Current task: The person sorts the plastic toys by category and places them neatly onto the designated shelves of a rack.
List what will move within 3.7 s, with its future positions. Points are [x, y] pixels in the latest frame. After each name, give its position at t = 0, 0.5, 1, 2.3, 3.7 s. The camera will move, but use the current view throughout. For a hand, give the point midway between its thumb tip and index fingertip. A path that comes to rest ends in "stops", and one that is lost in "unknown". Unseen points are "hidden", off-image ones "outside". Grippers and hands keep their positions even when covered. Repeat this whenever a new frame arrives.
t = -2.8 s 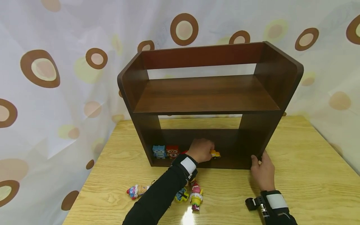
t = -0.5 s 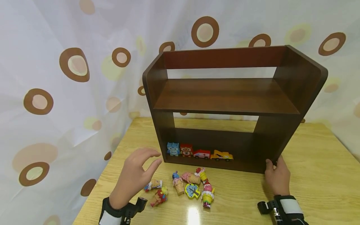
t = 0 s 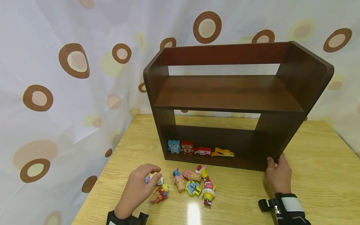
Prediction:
yellow and blue toy car: [193, 188] [193, 188] [196, 186] [197, 185] [243, 139]
left hand: [166, 170] [193, 183] [198, 191] [202, 180] [243, 134]

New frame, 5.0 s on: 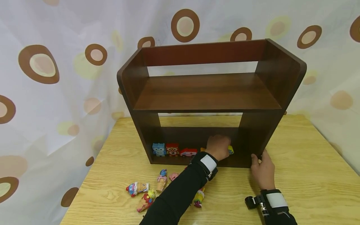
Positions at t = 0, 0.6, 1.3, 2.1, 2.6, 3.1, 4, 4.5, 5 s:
blue Stitch ice cream cone toy: [162, 180] [162, 180] [162, 180] [162, 180] [162, 180] [166, 179] [167, 180] [160, 171] [157, 113]

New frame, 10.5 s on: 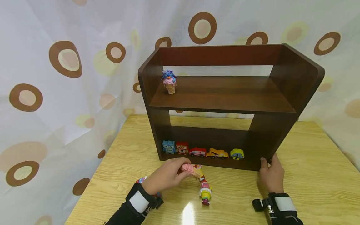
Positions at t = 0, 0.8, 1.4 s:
pink pig ice cream cone toy: [191, 169] [198, 134] [194, 75]
left hand: [195, 166] [203, 133] [201, 73]

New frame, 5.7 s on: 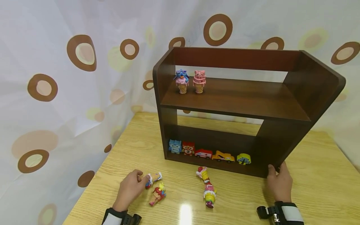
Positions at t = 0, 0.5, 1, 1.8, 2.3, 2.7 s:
red-hatted Smurf ice cream toy: [151, 179] [152, 180] [155, 176] [173, 140] [211, 85] [228, 64]
left hand: [152, 172] [153, 177] [159, 173] [174, 138] [208, 83] [228, 60]

